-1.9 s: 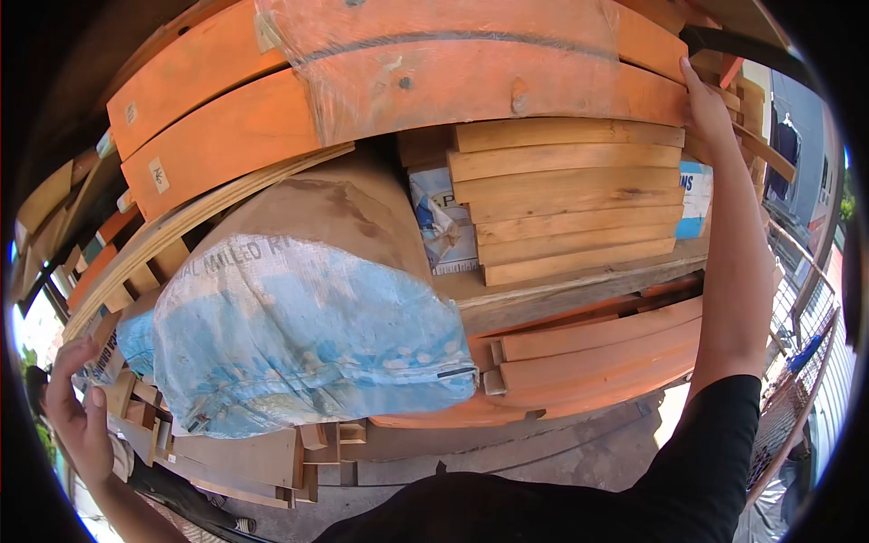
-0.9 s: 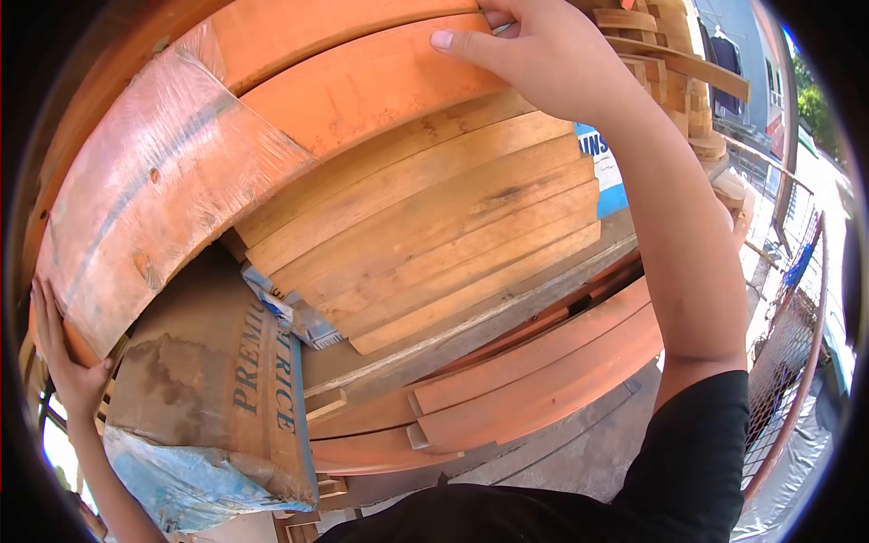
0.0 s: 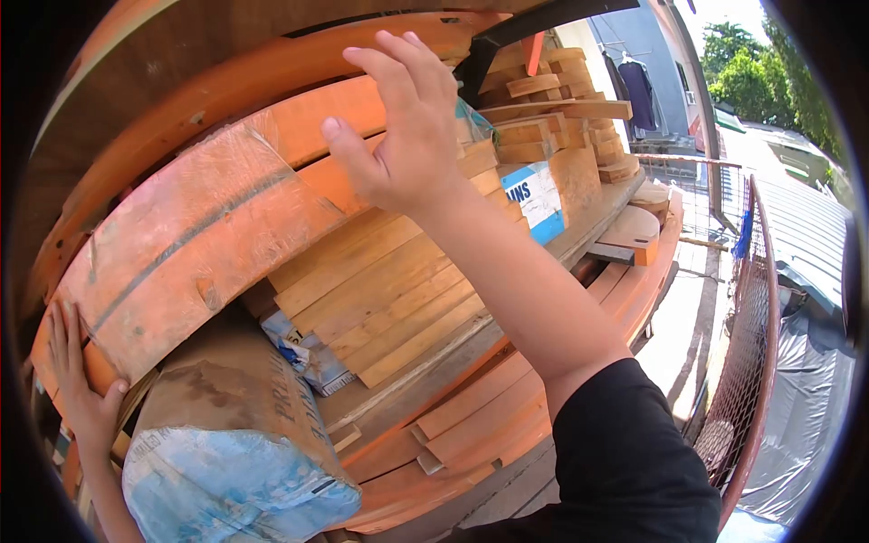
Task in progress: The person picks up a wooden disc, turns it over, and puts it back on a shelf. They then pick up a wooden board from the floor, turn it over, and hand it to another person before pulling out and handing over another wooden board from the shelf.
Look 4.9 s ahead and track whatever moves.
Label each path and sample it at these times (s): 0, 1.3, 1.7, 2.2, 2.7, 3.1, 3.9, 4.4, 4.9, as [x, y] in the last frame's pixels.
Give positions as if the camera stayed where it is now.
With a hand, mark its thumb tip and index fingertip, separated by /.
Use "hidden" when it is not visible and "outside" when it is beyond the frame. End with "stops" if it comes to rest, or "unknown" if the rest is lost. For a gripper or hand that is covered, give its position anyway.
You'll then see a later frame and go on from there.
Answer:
right hand: [328, 128]/[357, 57] [304, 211]/[298, 172] [159, 328]/[154, 254] [119, 338]/[111, 281] [133, 290]/[128, 245] [133, 289]/[133, 244] [135, 279]/[139, 240] stops

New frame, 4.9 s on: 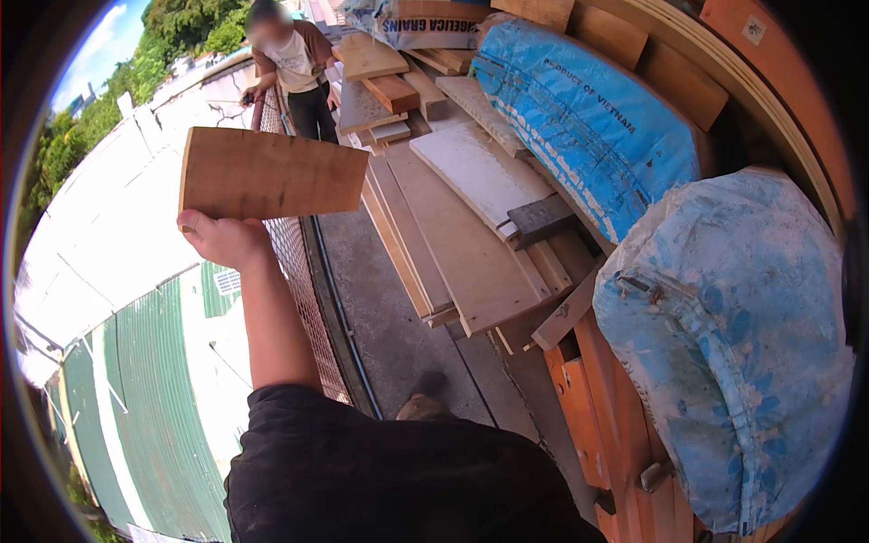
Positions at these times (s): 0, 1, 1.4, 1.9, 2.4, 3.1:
short light-brown wooden board: [273, 172] [419, 186] [482, 187] [516, 179] stops
left hand: [190, 202]/[205, 179] [416, 283]/[405, 203] [516, 274]/[527, 234] [544, 259]/[555, 229] [399, 186]/[383, 159] [268, 173]/[248, 180]

